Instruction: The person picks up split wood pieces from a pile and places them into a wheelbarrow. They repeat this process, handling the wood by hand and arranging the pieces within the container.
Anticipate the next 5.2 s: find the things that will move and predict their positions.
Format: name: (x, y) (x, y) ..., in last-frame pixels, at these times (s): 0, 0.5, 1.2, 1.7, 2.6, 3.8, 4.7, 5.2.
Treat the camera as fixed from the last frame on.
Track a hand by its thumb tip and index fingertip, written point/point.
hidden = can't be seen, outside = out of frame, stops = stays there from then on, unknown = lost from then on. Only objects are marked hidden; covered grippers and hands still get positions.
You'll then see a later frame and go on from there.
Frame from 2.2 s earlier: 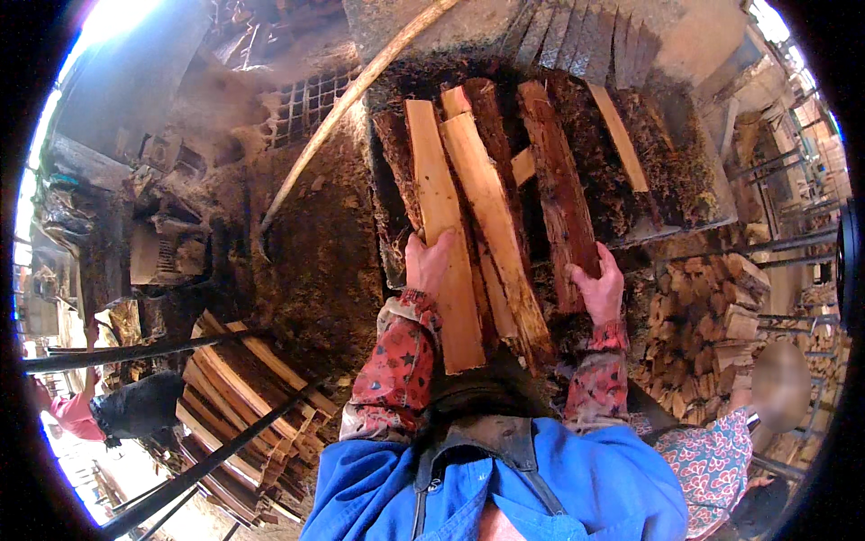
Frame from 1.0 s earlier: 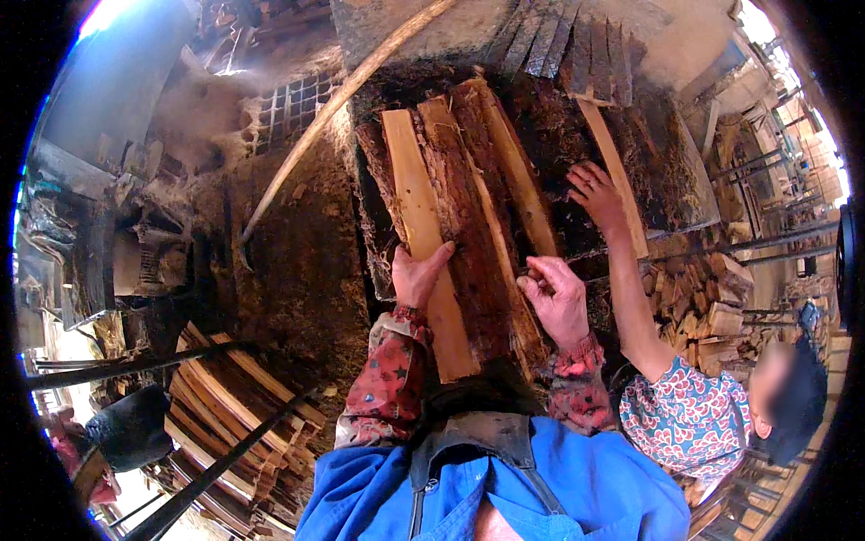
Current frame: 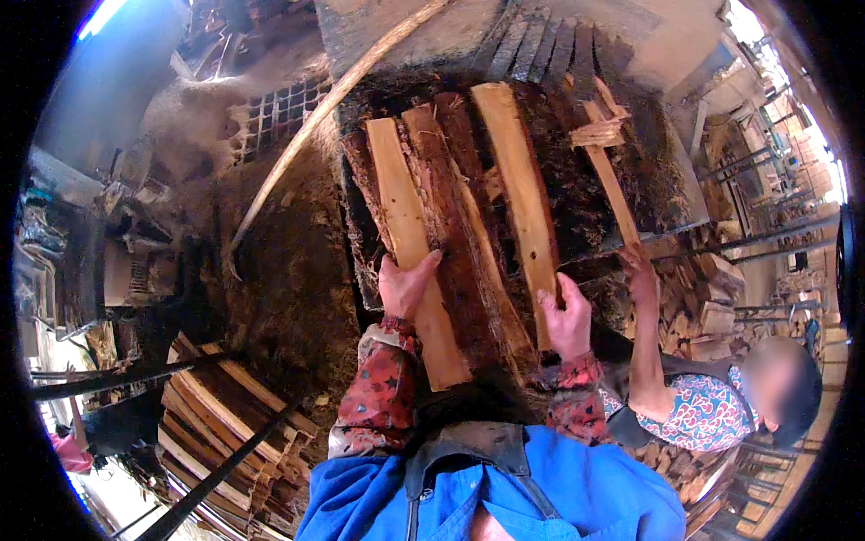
pale slab with knot: (524, 210) (434, 244) (427, 240) (431, 243) (424, 247) (431, 246) hidden hidden
pale flat wood slat: (612, 189) (612, 189) (612, 189) (612, 189) (577, 338) (576, 404) (418, 230) (419, 229)
dark bark slab with pale tip: hidden hidden hidden hidden hidden (474, 141) (463, 121) (474, 149)
right hand: (544, 292)/(556, 273) (465, 330)/(472, 306) (534, 289)/(536, 274) (579, 286)/(597, 277) (566, 312)/(568, 306) (562, 411)/(581, 405) (499, 189)/(517, 156) (510, 227)/(534, 186)

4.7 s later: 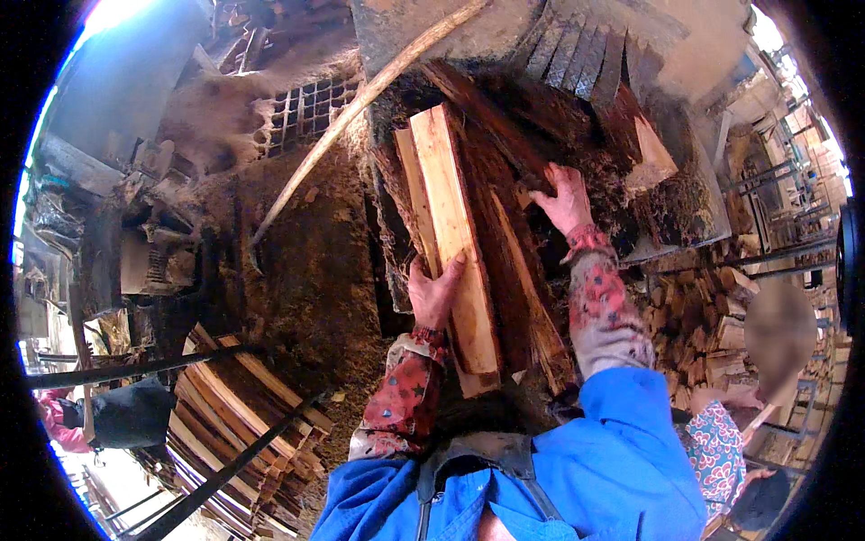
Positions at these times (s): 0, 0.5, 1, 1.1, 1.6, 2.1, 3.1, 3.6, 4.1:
bundle of split wood slabs: (459, 243) (458, 245) (457, 238) (459, 239) (459, 240) (462, 242) (450, 229) (490, 270) (453, 280)
pale flat wood slat: (456, 241) (453, 240) (456, 234) (458, 234) (458, 237) (457, 239) (437, 235) (487, 293) (457, 295)
dark bark slab with pale tip: (493, 124) (504, 153) (495, 244) stops
thick reddish split log: (638, 142) (638, 142) (638, 142) (638, 142) (625, 161) (641, 187) (732, 491) (735, 536) (712, 501)
left hand: (457, 256)/(431, 254) (454, 257)/(429, 254) (447, 257)/(424, 253) (447, 256)/(424, 252) (447, 258)/(423, 253) (446, 258)/(427, 251) (424, 233)/(406, 237) (494, 317)/(481, 311) (482, 325)/(466, 317)
right hand: (528, 195)/(547, 162) (540, 235)/(564, 193) (564, 281)/(585, 256) (621, 225)/(643, 207) (628, 229)/(665, 202) (659, 233)/(676, 225) (681, 525)/(696, 526) unknown

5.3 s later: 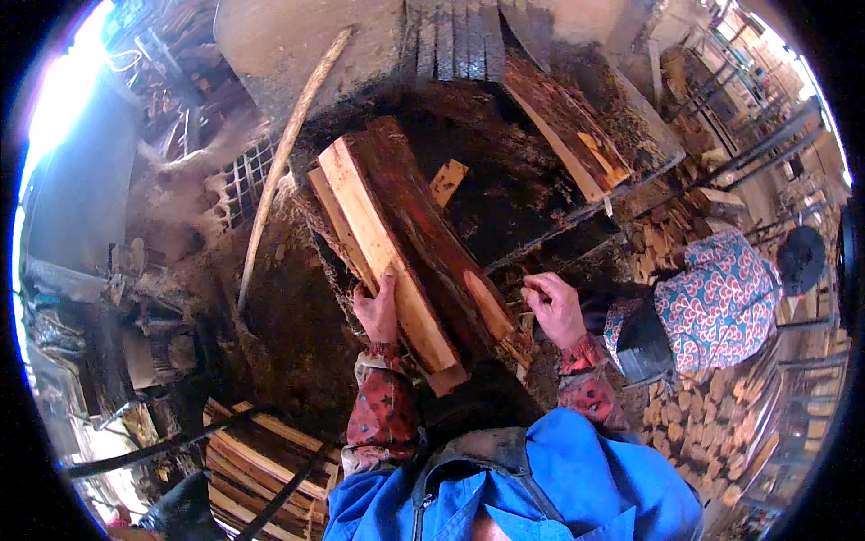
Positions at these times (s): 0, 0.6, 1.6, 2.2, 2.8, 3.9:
rough bark-covered slab: (568, 122) (565, 129) (402, 185) (402, 185) hidden hidden
long pale wood slab: hidden hidden (413, 141) (435, 169) (415, 239) (414, 240)
right hand: (527, 292)/(529, 281) (601, 176)/(607, 155) (474, 296)/(481, 270) (481, 238)/(492, 204) (471, 296)/(472, 268) (534, 207)/(541, 199)

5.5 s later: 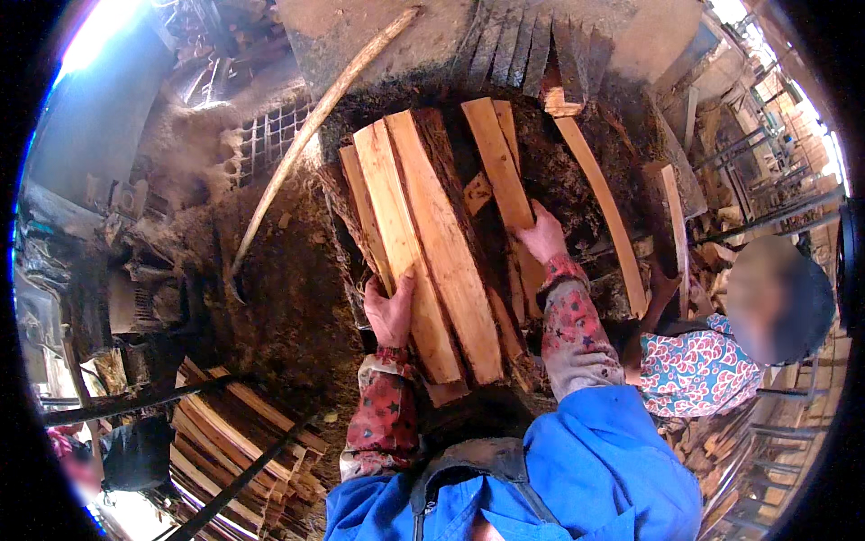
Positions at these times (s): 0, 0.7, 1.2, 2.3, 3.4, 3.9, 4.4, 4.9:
bundle of split wood slabs: (426, 250) (423, 254) (427, 257) (440, 272) (429, 320) (405, 306) (351, 337) (341, 452)
pale flat wood slat: (404, 250) (400, 255) (399, 256) (408, 275) (389, 361) (385, 354) (366, 391) (391, 497)
long pale wood slab: (447, 246) (447, 246) (447, 246) (450, 269) (428, 343) (421, 323) (371, 324) (348, 446)
bark-backed wood slab: (499, 165) (462, 176) (479, 231) hidden hidden hidden hidden hidden
thin curved wood slat: (605, 210) (605, 210) (603, 248) (467, 252) (405, 357) (417, 351) (384, 319) (327, 450)
left hand: (409, 270)/(390, 270) (404, 272)/(387, 272) (400, 274)/(384, 274) (409, 295)/(395, 295) (417, 387)/(412, 363) (424, 382)/(403, 357) (430, 388)/(384, 373) (442, 458)/(401, 464)
right hand: (511, 224)/(529, 207) (508, 257)/(515, 235) (595, 306)/(611, 286) (497, 270)/(512, 270) (479, 324)/(475, 307) (471, 301)/(460, 275) (426, 273)/(403, 255) (362, 362)/(315, 348)

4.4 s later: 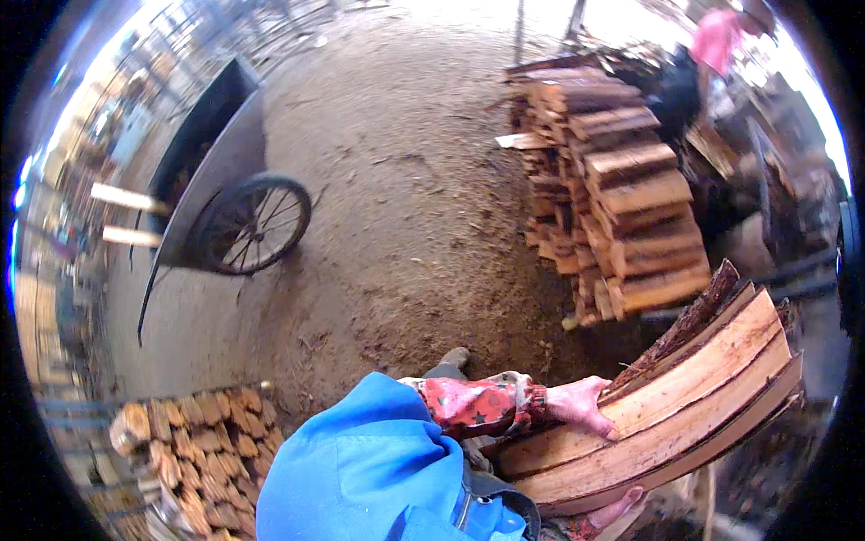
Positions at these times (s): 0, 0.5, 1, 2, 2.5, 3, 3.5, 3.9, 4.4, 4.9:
bundle of split wood slabs: (655, 399) (624, 312) (449, 212) (223, 143) (188, 164) (169, 202) (163, 223) stops
pale flat wood slat: (649, 385) (608, 321) (360, 225) (186, 157) (158, 180) (145, 213) hidden hidden hidden hidden
long pale wood slab: (669, 426) (649, 331) (455, 214) (205, 135) (171, 163) (153, 201) hidden hidden hidden hidden
thin curved wood slat: (703, 444) (702, 324) (490, 176) (184, 114) (153, 146) (143, 187) hidden hidden hidden hidden
narrow split wood strip: hidden hidden hidden (180, 196) (180, 196) (180, 196) (180, 196) (193, 199) stops
left hand: (614, 439)/(631, 407) (599, 406)/(596, 357) (370, 310)/(380, 272) (187, 173)/(197, 172) (156, 184)/(167, 184) (143, 213)/(148, 222) (159, 258)/(159, 265) (158, 268)/(157, 273) stops
right hand: (640, 489)/(645, 476) (668, 401)/(672, 366) (535, 281)/(560, 250) (210, 133)/(235, 129) (169, 150)/(189, 148) (154, 187)/(166, 185) (178, 239)/(186, 231) (202, 212)/(210, 207) stops

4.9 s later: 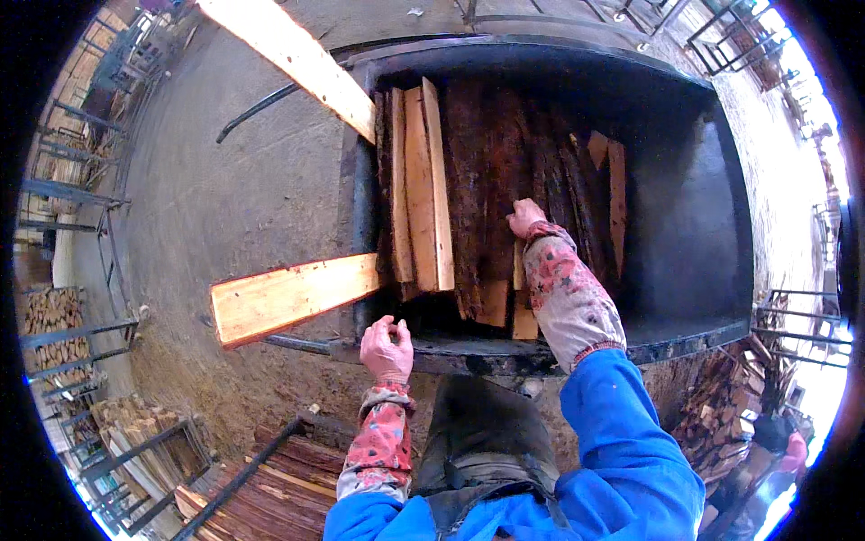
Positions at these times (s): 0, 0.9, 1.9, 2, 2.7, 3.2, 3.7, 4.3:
narrow split wood strip: (524, 223) (579, 284) hidden hidden hidden hidden hidden hidden
left hand: (401, 323)/(391, 320) (641, 373)/(637, 352) (659, 298)/(657, 270) (656, 292)/(654, 261) (605, 410)/(603, 406) (649, 480)/(647, 473) (629, 510)/(628, 505) (626, 538)/(623, 535)
right hand: (505, 219)/(515, 212) (607, 432)/(609, 426) (498, 501)/(493, 502) (501, 504)/(496, 504) (526, 525)/(522, 525) (533, 530)/(531, 527) outside outside

